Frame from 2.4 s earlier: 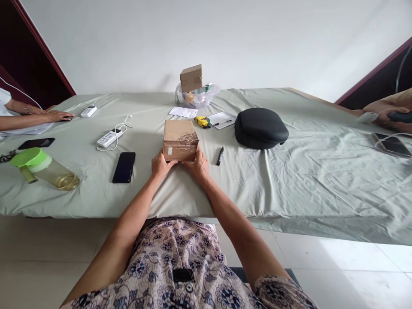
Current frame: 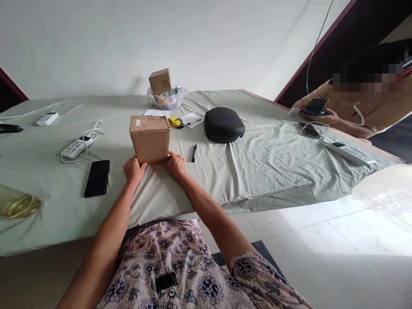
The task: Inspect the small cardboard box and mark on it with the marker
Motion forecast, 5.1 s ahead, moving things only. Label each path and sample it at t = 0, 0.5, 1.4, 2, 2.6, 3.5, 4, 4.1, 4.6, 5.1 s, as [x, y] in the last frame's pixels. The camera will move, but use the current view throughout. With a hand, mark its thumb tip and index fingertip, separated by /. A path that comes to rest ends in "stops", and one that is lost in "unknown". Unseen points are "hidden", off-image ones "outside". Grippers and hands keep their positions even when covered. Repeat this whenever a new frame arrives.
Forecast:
brown cardboard box with printed stamp: [150, 139] [153, 139] [156, 137] [159, 137] [160, 136] [155, 142] [149, 141] [151, 143] [160, 149] [157, 144]
left hand: [144, 164]/[140, 163] [150, 165]/[141, 158] [141, 154]/[127, 142] [151, 156]/[126, 143] [145, 157]/[124, 142] [128, 153]/[123, 144] [123, 152]/[118, 141] [126, 152]/[121, 141] [138, 155]/[135, 144] [141, 159]/[137, 153]
right hand: [165, 163]/[165, 154] [156, 166]/[167, 152] [153, 165]/[157, 160] [156, 162]/[159, 163] [155, 162]/[159, 165] [154, 163]/[157, 169] [175, 147]/[176, 149] [178, 145]/[179, 145] [183, 145]/[180, 143] unknown

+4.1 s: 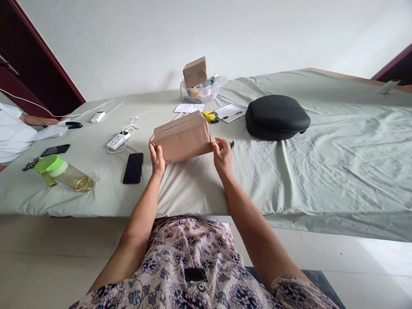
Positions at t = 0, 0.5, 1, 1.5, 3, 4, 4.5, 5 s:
brown cardboard box with printed stamp: [183, 137] [192, 144] [189, 138] stops
left hand: [158, 146]/[154, 135] [169, 149]/[166, 139] [171, 153]/[167, 147] [169, 157]/[167, 157] [167, 152]/[165, 150] [180, 155]/[164, 147] [177, 154]/[164, 147] [177, 151]/[164, 146]

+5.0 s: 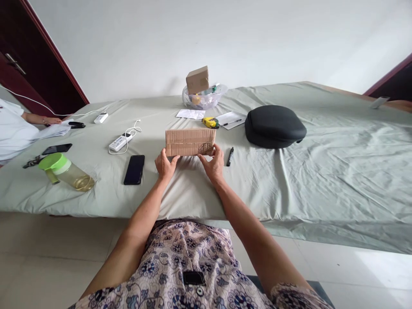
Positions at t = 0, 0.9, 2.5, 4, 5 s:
brown cardboard box with printed stamp: [190, 142] [191, 146] [176, 147] [186, 148] [175, 144]
left hand: [178, 154]/[166, 149] [168, 151]/[167, 150] [160, 148]/[152, 146] [177, 151]/[171, 141] [162, 151]/[167, 145]
right hand: [199, 154]/[212, 143] [210, 149]/[212, 147] [187, 164]/[189, 165] [205, 150]/[200, 145] [183, 170]/[187, 152]

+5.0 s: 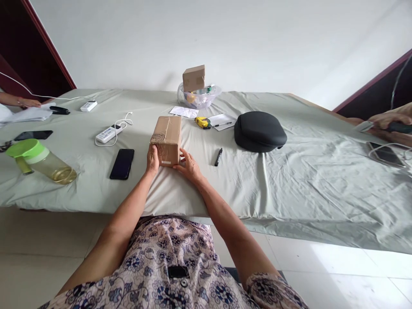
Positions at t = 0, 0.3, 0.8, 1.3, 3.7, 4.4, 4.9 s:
brown cardboard box with printed stamp: [166, 140] [176, 144] [188, 152] [187, 148] [172, 131] [174, 136] [178, 138]
left hand: [153, 146]/[159, 140] [155, 145]/[162, 143] [166, 148]/[171, 149] [163, 154]/[159, 133] unknown
right hand: [172, 166]/[178, 149] [181, 159]/[193, 138] [200, 150]/[207, 141] [208, 145]/[216, 146] [174, 163]/[192, 140] [197, 147]/[200, 138] [207, 143]/[203, 141]

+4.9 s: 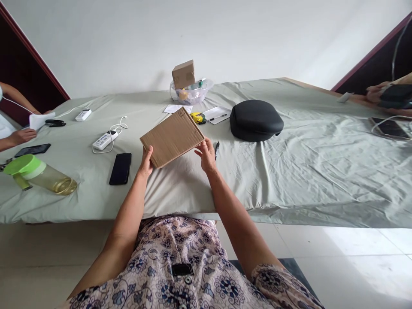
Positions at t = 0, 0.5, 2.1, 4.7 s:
right hand: [201, 140]/[198, 138] [204, 139]/[204, 134] [178, 155]/[183, 143] [190, 148]/[189, 148]

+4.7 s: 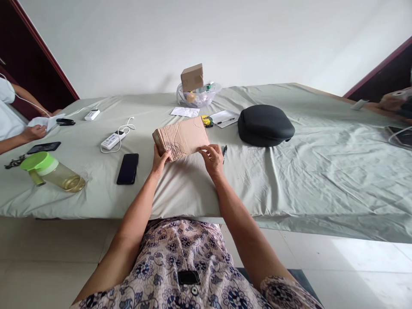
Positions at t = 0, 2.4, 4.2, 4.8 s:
left hand: [171, 149]/[161, 141] [167, 156]/[161, 135] [165, 149]/[145, 137] [165, 149]/[148, 139]
right hand: [198, 151]/[197, 150] [210, 147]/[207, 137] [198, 154]/[201, 146] [187, 163]/[202, 137]

